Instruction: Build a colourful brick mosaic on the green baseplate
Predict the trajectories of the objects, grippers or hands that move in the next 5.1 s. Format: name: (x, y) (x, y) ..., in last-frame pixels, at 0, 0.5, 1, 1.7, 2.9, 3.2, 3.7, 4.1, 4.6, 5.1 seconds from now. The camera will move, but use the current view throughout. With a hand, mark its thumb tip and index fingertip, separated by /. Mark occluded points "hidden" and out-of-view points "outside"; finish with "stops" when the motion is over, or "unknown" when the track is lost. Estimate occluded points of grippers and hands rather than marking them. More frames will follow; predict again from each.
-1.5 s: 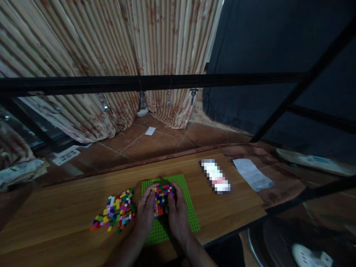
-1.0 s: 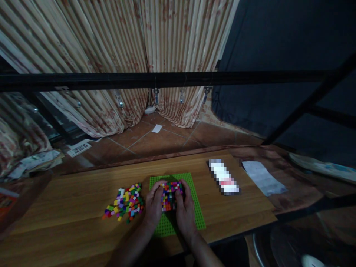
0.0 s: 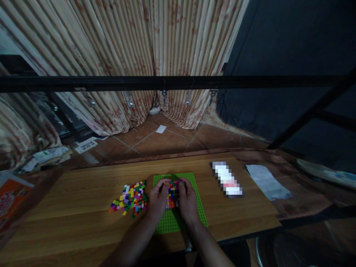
long yellow brick: hidden hidden hidden hidden hidden hidden hidden (162, 200) (169, 196) (172, 196)
left hand: (169, 182)/(172, 183) (173, 186)/(172, 182) (173, 186)/(173, 183) (175, 190)/(173, 184) (129, 197)/(135, 188) (131, 193)/(136, 188) (135, 189)/(140, 186) (160, 194)/(163, 192) (167, 194)/(166, 196) (170, 192)/(171, 200)
right hand: (181, 183)/(178, 178) (179, 183)/(178, 179) (178, 184)/(179, 179) (178, 188)/(179, 180) (185, 189)/(184, 182) (186, 188)/(184, 182) (186, 187)/(183, 181) (186, 188)/(183, 182) (186, 197)/(184, 189) (179, 199)/(175, 196)

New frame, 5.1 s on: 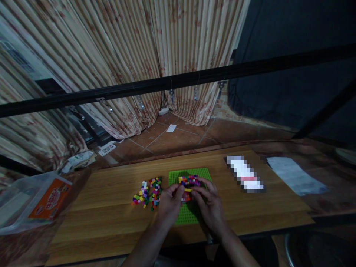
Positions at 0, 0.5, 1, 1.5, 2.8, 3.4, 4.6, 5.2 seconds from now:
left hand: (185, 186)/(186, 194) (181, 186)/(177, 180) (184, 187)/(181, 180) (185, 187)/(181, 180) (189, 184)/(182, 177) (188, 187)/(181, 178) (143, 188)/(148, 184) unknown
right hand: (194, 192)/(190, 189) (193, 187)/(191, 188) (193, 186)/(194, 186) (193, 186)/(194, 186) (203, 185)/(201, 184) (203, 189)/(201, 186) stops

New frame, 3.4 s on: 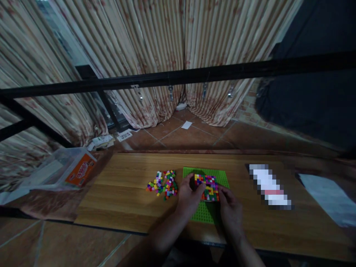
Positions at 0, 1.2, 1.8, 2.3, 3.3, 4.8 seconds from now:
small white brick: hidden (159, 175) (160, 173) (161, 171) (207, 188) (210, 187)
left hand: (204, 185)/(197, 175) (157, 177)/(162, 174) unknown

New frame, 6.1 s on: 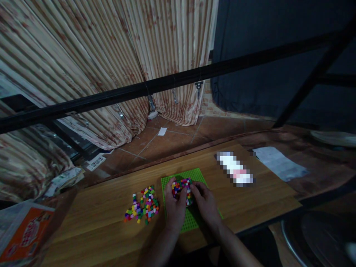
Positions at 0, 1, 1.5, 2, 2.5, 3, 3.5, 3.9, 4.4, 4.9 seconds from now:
left hand: (184, 188)/(176, 179) (183, 187)/(175, 179) (177, 189)/(175, 180) (176, 190)/(175, 181) (172, 189)/(175, 181) (174, 187)/(177, 182) (174, 184)/(177, 184) (177, 183)/(180, 184) (173, 186)/(175, 181) (140, 219)/(145, 210)
right hand: (191, 185)/(189, 184) (189, 184)/(187, 175) (191, 185)/(188, 177) (192, 185)/(188, 177) (193, 183)/(188, 178) (192, 183)/(187, 179) (183, 181)/(185, 181) (180, 182)/(183, 182) (185, 180)/(184, 181) (190, 180)/(187, 182)

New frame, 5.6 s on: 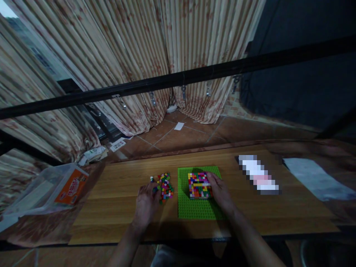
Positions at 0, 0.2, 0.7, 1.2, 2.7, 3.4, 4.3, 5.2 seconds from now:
small dark green brick: (155, 190) (153, 191) (179, 199) (183, 207) (204, 188) (190, 185) (192, 185) hidden
left hand: (158, 191)/(159, 189) (157, 189)/(158, 186) (179, 199)/(179, 196) (183, 207)/(181, 205) (185, 188)/(187, 183) (189, 187)/(189, 185) (191, 186)/(189, 185) (191, 183)/(189, 182)
right hand: (208, 174)/(202, 175) (208, 173)/(202, 175) (187, 201)/(187, 193) (184, 207)/(184, 210) (207, 190)/(205, 188) (193, 185)/(190, 182) (197, 184)/(194, 178) (203, 182)/(200, 174)

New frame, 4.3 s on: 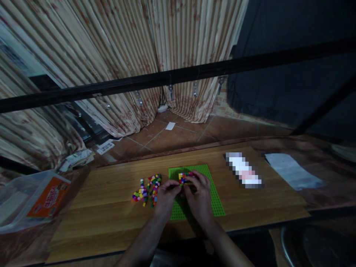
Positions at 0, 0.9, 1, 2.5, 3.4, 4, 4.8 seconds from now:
left hand: (181, 187)/(180, 186) (181, 183)/(180, 183) (179, 181)/(179, 180) (183, 176)/(182, 171) (180, 175)/(183, 172) (187, 180)/(185, 172) (190, 182)/(185, 173)
right hand: (187, 184)/(185, 178) (193, 182)/(191, 174) (199, 181)/(196, 173) (193, 174)/(192, 168) stops

